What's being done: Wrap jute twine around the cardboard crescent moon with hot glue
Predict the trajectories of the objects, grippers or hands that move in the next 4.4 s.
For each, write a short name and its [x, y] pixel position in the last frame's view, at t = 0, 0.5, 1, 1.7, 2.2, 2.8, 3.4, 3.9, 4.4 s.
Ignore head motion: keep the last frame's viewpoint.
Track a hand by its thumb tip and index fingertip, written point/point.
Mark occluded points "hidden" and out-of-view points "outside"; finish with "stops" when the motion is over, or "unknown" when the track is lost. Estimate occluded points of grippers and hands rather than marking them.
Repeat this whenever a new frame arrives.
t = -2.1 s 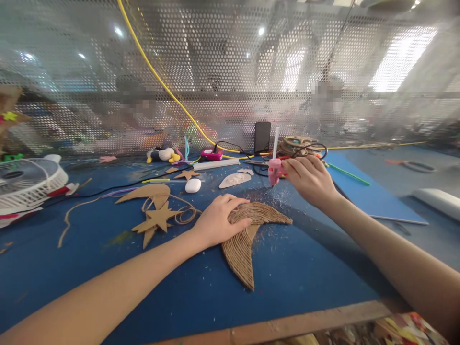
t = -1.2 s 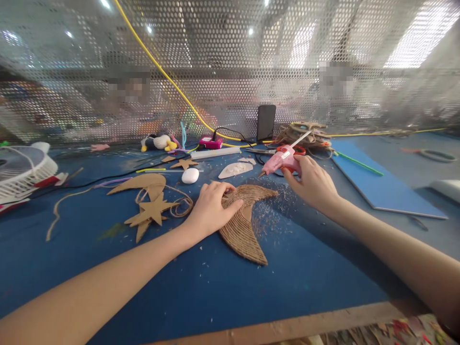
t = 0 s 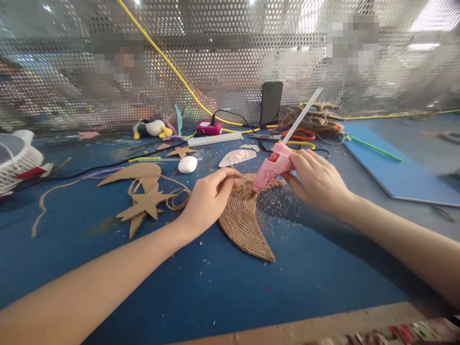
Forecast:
twine-covered cardboard crescent moon: [241, 208] [242, 208] [242, 207] [243, 207] [243, 207] [247, 214] stops
pink hot glue gun: [275, 166] [275, 165] [276, 165] [278, 165] [294, 146] [309, 156] stops
left hand: [232, 180]/[241, 178] [233, 188]/[241, 189] [233, 188]/[242, 190] [233, 189]/[241, 191] [236, 190]/[242, 184] [245, 191]/[256, 192] [253, 197]/[253, 191] [255, 202]/[255, 199] [249, 198]/[251, 198]
right hand: [285, 172]/[284, 168] [289, 169]/[286, 170] [292, 167]/[288, 169] [295, 165]/[286, 161] [301, 158]/[299, 139] [276, 186]/[261, 164] [269, 193]/[266, 192] [269, 195]/[257, 193] [269, 193]/[264, 194]

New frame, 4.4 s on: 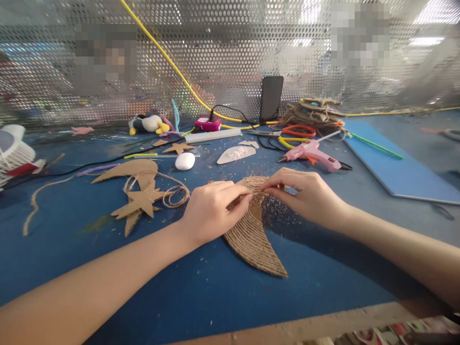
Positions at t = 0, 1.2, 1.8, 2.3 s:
left hand: [248, 196]/[250, 196] [245, 206]/[245, 207] [245, 206]/[246, 207] [248, 206]/[254, 205]
right hand: [269, 191]/[263, 191] [265, 203]/[263, 203] [276, 201]/[265, 202] [275, 203]/[266, 203]

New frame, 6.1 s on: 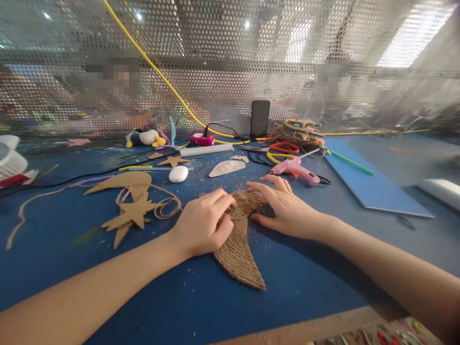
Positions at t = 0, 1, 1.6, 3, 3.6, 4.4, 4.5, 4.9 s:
twine-covered cardboard crescent moon: [237, 222] [239, 209] [239, 208] [237, 208] [241, 209] stops
left hand: [225, 215]/[234, 210] [230, 214]/[237, 213] [231, 213]/[240, 214] [224, 211]/[229, 198] [227, 210]/[232, 196] [221, 204]/[226, 191] [222, 205]/[227, 191] [222, 206]/[229, 194]
right hand: [256, 215]/[248, 186] [263, 216]/[252, 215] [259, 218]/[253, 216] [263, 203]/[264, 204] [273, 192]/[268, 188] [262, 196]/[267, 185] [267, 189]/[266, 189] [261, 213]/[262, 198]

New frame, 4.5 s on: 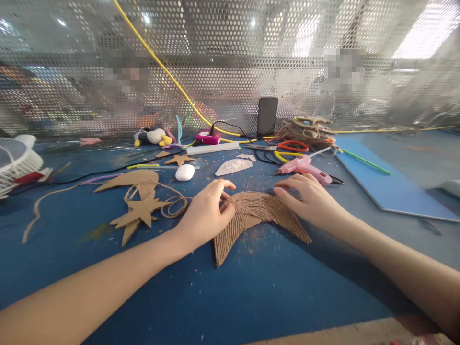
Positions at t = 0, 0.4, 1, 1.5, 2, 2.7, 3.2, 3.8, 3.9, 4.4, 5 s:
pink hot glue gun: [303, 166] [303, 166] [303, 166] [303, 166] [303, 166] [303, 166] [302, 165] [303, 152] [302, 153] [303, 157] [309, 154]
left hand: [228, 204]/[234, 190] [229, 205]/[236, 193] [242, 209]/[240, 213] [244, 211]/[248, 214] [244, 210]/[250, 210] [245, 211]/[251, 211] [243, 211]/[249, 209] [242, 210]/[246, 211] stops
right hand: [276, 188]/[273, 188] [269, 213]/[270, 197] [266, 215]/[265, 189] [275, 210]/[263, 214] [273, 213]/[263, 213] [298, 166]/[298, 181] [300, 172]/[309, 174] [303, 162]/[314, 168] [301, 163]/[315, 170] [295, 168]/[309, 173] [300, 164]/[316, 171]

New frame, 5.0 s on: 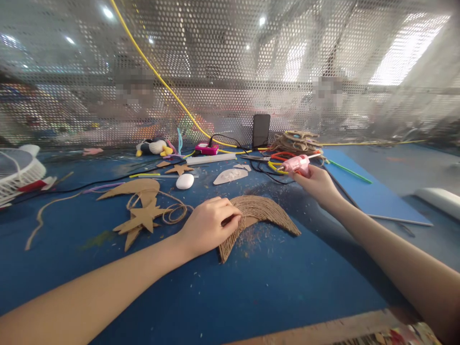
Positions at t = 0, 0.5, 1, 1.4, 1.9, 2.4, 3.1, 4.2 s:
pink hot glue gun: [298, 165] [279, 172] [277, 172] [278, 171] [271, 185] [269, 189] stops
right hand: [291, 174]/[306, 180] [277, 183]/[286, 182] [276, 182]/[283, 180] [276, 181]/[285, 175] [274, 194]/[285, 191] [276, 193]/[285, 196] [277, 191]/[285, 195] [282, 187]/[279, 187]

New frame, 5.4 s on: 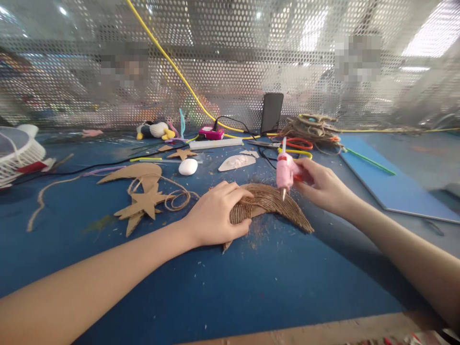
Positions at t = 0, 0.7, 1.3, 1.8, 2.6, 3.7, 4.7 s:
pink hot glue gun: [286, 172] [286, 160] [289, 166] stops
left hand: [248, 220]/[252, 200] [245, 218]/[251, 201] [243, 206]/[248, 201] [242, 207]/[245, 207] [243, 213]/[248, 215] stops
right hand: [292, 182]/[290, 174] [287, 171]/[292, 167] [280, 199]/[272, 199] [275, 216]/[269, 198] [274, 215]/[262, 208] [272, 216]/[257, 207] [271, 215]/[255, 209]

